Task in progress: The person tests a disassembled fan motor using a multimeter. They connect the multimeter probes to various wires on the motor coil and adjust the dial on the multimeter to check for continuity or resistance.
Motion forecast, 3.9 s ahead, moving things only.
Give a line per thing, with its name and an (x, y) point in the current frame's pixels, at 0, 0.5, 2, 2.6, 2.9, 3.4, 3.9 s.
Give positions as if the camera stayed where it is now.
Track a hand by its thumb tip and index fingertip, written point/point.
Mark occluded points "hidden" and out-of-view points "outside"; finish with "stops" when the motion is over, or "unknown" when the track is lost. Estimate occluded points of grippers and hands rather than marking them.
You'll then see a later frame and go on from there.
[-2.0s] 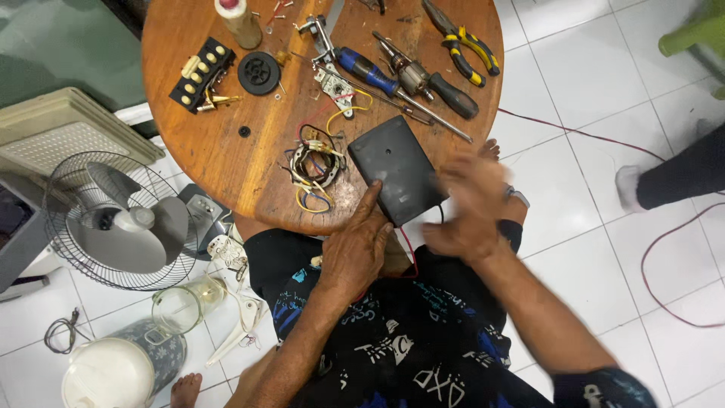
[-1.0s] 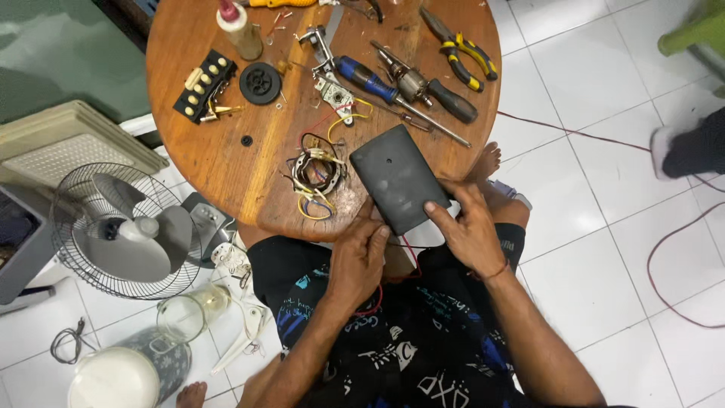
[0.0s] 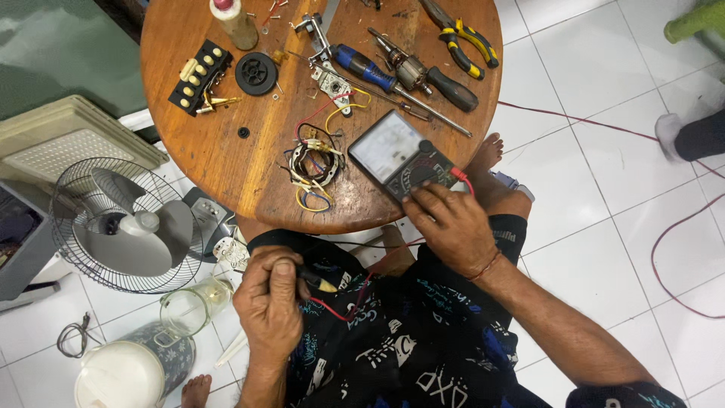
black analog multimeter: (402, 162) (396, 162) (384, 151) stops
red test probe: (315, 297) (319, 295) (368, 275) (378, 268) (402, 237) (388, 234) (385, 220)
black test probe: (310, 278) (313, 278) (371, 258) (395, 258) (414, 247) (401, 235) (398, 222)
motor stator coil with colored wires: (314, 163) (314, 163) (314, 163) (314, 163) (314, 163) (312, 166) (291, 152)
left hand: (281, 259)/(300, 266) (281, 257)/(301, 263) (355, 252)/(361, 248) (355, 247)/(358, 241) (405, 238)/(403, 231) (339, 192)/(272, 160) (294, 184)/(263, 163)
right hand: (420, 208)/(405, 199) (411, 217)/(394, 208) (378, 272)/(378, 256) (397, 266)/(393, 246) (390, 254)/(402, 234) (388, 234)/(393, 228) (380, 226)/(385, 212)

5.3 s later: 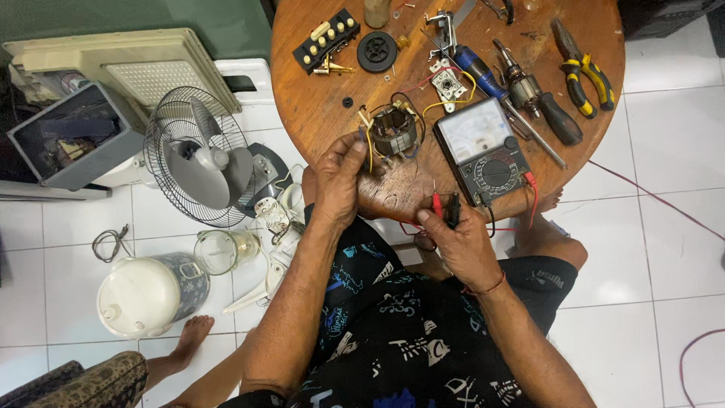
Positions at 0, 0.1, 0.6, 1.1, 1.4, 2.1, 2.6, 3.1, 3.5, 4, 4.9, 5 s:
red test probe: (437, 207) (435, 203) (408, 174) (395, 168) (419, 147) (422, 159) (429, 155) (425, 152) (429, 143) (456, 157) (424, 126) (423, 124)
black test probe: (453, 211) (451, 206) (423, 178) (411, 171) (434, 150) (435, 162) (443, 159) (446, 157) (447, 147) (472, 162) (441, 127) (439, 127)
motor stator coil with colored wires: (393, 130) (392, 133) (394, 134) (393, 131) (390, 131) (392, 132) (394, 129) (398, 134) (404, 139) (424, 151) (395, 123) (394, 122)
left hand: (363, 144)/(368, 136) (367, 151)/(371, 140) (384, 167)/(388, 158) (384, 169)/(384, 156) (372, 174)/(379, 153) (364, 155)/(372, 150) (361, 166)/(372, 142) (383, 158)/(376, 122) (395, 166)/(384, 131) (394, 157)/(394, 141) (316, 173)/(310, 165) (317, 181)/(310, 175)
right hand: (415, 215)/(417, 215) (418, 210)/(418, 211) (393, 178)/(394, 169) (378, 173)/(380, 172) (400, 152)/(399, 155) (406, 162)/(409, 159) (408, 159)/(412, 153) (414, 152)/(423, 143) (408, 140)/(424, 137) (443, 153)/(447, 160) (411, 124)/(419, 123) (409, 119)/(419, 119)

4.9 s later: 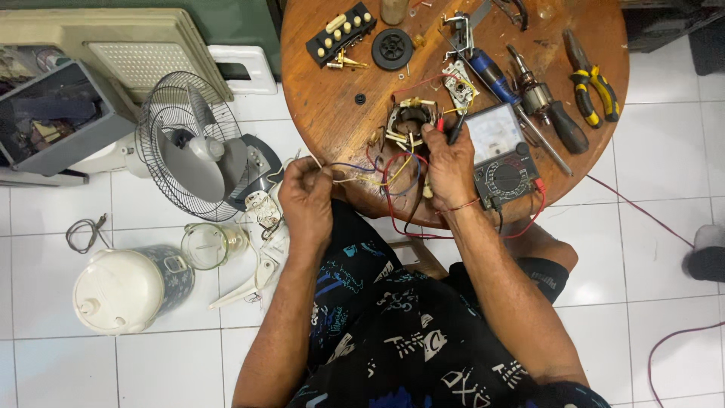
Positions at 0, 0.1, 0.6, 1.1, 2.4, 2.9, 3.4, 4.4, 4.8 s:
red test probe: (439, 127) (439, 125) (432, 127) (430, 123) (418, 109) (458, 149) (458, 213) (445, 178) (436, 185)
black test probe: (457, 129) (455, 129) (448, 128) (443, 119) (433, 105) (473, 153) (475, 218) (465, 171) (455, 184)
motor stator coil with colored wires: (412, 122) (412, 122) (407, 122) (403, 133) (389, 129) stops
left hand: (327, 170)/(321, 161) (328, 178)/(320, 171) (358, 215)/(352, 215) (348, 218)/(346, 216) (355, 208)/(351, 206) (359, 204)/(359, 202) (391, 210)/(389, 204) (392, 208)/(394, 204) (404, 203)/(400, 195)
right hand: (426, 124)/(434, 123) (426, 119)/(435, 119) (417, 125)/(429, 117) (418, 135)/(422, 134) (406, 119)/(413, 113) (445, 162)/(452, 158) (446, 217)/(450, 211) (429, 176)/(427, 176) (422, 185)/(413, 186)

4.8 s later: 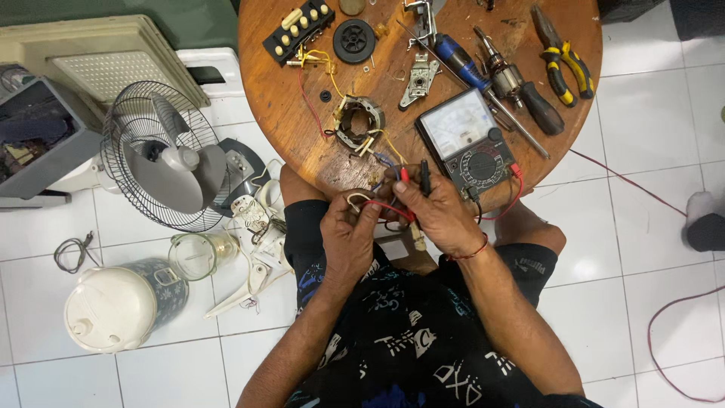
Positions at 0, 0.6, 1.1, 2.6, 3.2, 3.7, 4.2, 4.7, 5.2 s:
red test probe: (406, 180) (412, 195) (400, 189) (448, 209) (476, 211) (472, 220) (448, 223) (447, 215) (458, 197)
black test probe: (425, 178) (446, 171) (425, 210) (459, 197) (466, 203) (465, 209) (451, 210) (449, 202) (463, 207)
left hand: (378, 200)/(374, 192) (371, 197)/(386, 191) (365, 189)/(362, 186) (349, 195)/(350, 187) (368, 203)/(367, 193) (382, 199)/(390, 183) (402, 197)/(411, 187) (405, 197)/(403, 185) (379, 195)/(380, 185)
right hand: (391, 182)/(383, 183) (412, 158)/(409, 173) (378, 226)/(410, 194) (411, 198)/(410, 189) (430, 203)/(427, 206) (421, 208)/(421, 206) (409, 207)/(409, 197) (407, 205)/(409, 195) (430, 207)/(431, 205)

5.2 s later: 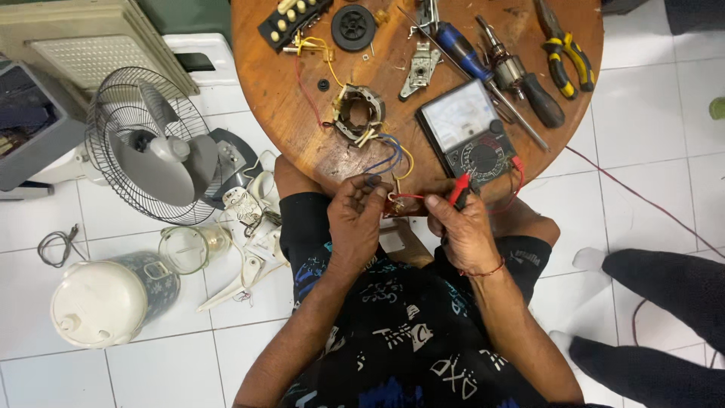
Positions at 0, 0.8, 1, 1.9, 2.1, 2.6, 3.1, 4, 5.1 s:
red test probe: (458, 189) (449, 242) (436, 249) (416, 238) (431, 232) (409, 180) (410, 202) (389, 228) (341, 230)
black test probe: (462, 199) (471, 244) (462, 251) (440, 245) (448, 241) (429, 197) (431, 213) (418, 239) (422, 239)
left hand: (378, 188)/(379, 177) (334, 190)/(335, 166) (284, 90)/(282, 78) (266, 122)/(266, 129) (284, 159)/(300, 176) (359, 208)/(361, 201) (343, 227)/(352, 208) (332, 210)/(344, 202) (298, 201)/(314, 203)
right hand: (429, 199)/(430, 198) (441, 253)/(437, 246) (438, 258)/(434, 253) (415, 249)/(411, 246) (417, 242)/(416, 241) (379, 193)/(380, 175) (392, 208)/(397, 217) (388, 240)/(382, 237) (402, 233)/(377, 223)

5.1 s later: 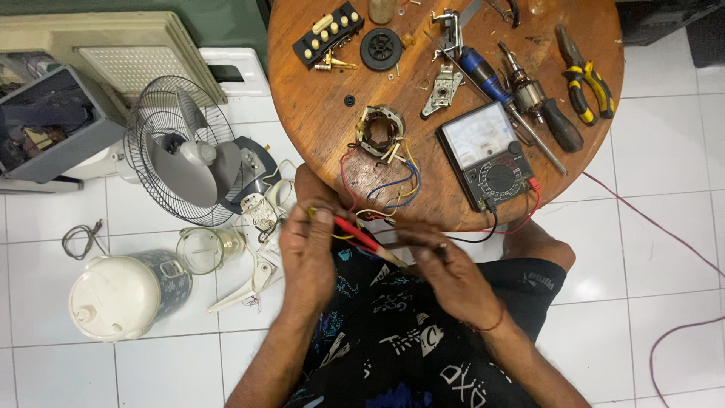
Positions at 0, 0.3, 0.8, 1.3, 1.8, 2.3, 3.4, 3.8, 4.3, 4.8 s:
red test probe: (361, 237) (325, 234) (296, 223) (336, 208) (338, 225) (337, 226) (324, 223) (320, 224) (338, 236) (360, 231)
black test probe: (439, 252) (504, 250) (545, 208) (429, 134) (399, 121) (393, 125) (433, 136) (448, 205) (412, 223) (405, 218)
left hand: (322, 206)/(336, 210) (291, 191)/(298, 195) (273, 182)/(279, 189) (316, 167)/(324, 171) (320, 184)/(328, 191) (317, 188)/(321, 193) (300, 180)/(304, 188) (292, 182)/(296, 188) (339, 195)/(344, 197) (360, 191)/(364, 195)
right hand: (420, 244)/(395, 233) (484, 238)/(469, 222) (532, 207)/(521, 198) (424, 143)/(422, 123) (400, 128)/(392, 109) (401, 135)/(389, 109) (434, 142)/(424, 118) (444, 206)/(437, 189) (402, 220)/(402, 211) (391, 215)/(383, 197)

